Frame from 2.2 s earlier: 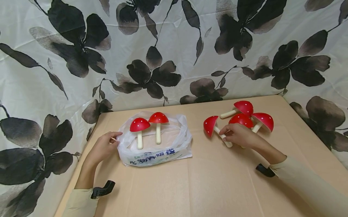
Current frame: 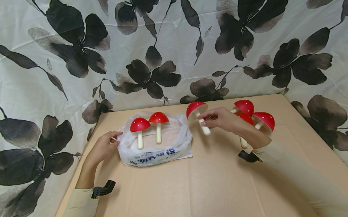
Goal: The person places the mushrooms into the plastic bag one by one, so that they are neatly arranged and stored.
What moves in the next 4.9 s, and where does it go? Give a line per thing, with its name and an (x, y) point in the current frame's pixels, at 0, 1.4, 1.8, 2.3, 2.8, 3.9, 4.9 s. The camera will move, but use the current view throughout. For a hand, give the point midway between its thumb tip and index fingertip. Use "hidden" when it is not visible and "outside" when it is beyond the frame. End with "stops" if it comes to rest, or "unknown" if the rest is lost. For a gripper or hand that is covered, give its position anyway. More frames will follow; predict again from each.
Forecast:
red-capped toy mushroom: (198, 115) (175, 118) (177, 119) (176, 120) (177, 121) stops
right hand: (200, 122) (172, 125) (173, 127) (172, 128) (177, 130) (176, 114) (175, 117)

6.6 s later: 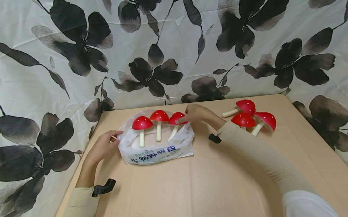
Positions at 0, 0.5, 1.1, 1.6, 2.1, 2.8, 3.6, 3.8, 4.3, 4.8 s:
right hand: (182, 120) (181, 121) (178, 114) (169, 140) (174, 152) (201, 144) (229, 141) (235, 141) (248, 141) (247, 140)

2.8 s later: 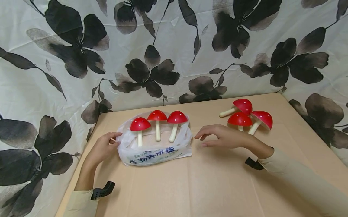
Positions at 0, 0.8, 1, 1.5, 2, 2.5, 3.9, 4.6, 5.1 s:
red-capped toy mushroom: (240, 124) (240, 124) (240, 124) (240, 124) (240, 124) (235, 124) (224, 116) (213, 111) (201, 108)
right hand: (198, 144) (226, 140) (232, 140) (245, 140) (244, 139) (235, 136) (227, 123) (215, 117) (203, 115)

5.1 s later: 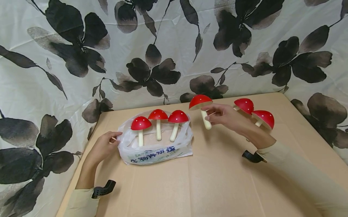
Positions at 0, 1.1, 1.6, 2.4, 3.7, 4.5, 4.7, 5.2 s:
red-capped toy mushroom: (202, 107) (175, 109) (166, 110) (153, 118) (142, 127) (132, 137) (128, 139) (128, 139)
right hand: (204, 115) (176, 117) (167, 118) (153, 126) (143, 136) (140, 147) (141, 141) (122, 135)

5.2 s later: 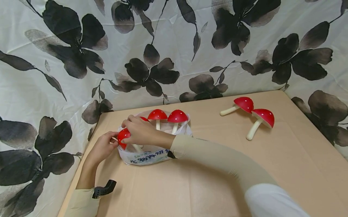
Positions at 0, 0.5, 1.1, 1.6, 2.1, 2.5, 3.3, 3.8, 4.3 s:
red-capped toy mushroom: (127, 139) (127, 140) (129, 137) (132, 132) (132, 138) (133, 141) (129, 141) stops
right hand: (121, 135) (123, 138) (128, 132) (131, 124) (131, 130) (132, 134) (134, 135) (144, 136) (161, 132)

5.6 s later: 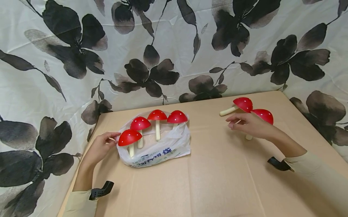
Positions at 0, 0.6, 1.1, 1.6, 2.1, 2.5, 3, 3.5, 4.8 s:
red-capped toy mushroom: (262, 118) (262, 118) (262, 118) (260, 120) (262, 116) (261, 109) (250, 102) (238, 98) (197, 100)
right hand: (228, 125) (250, 128) (255, 134) (252, 132) (260, 126) (260, 120) (252, 112) (240, 110) (197, 111)

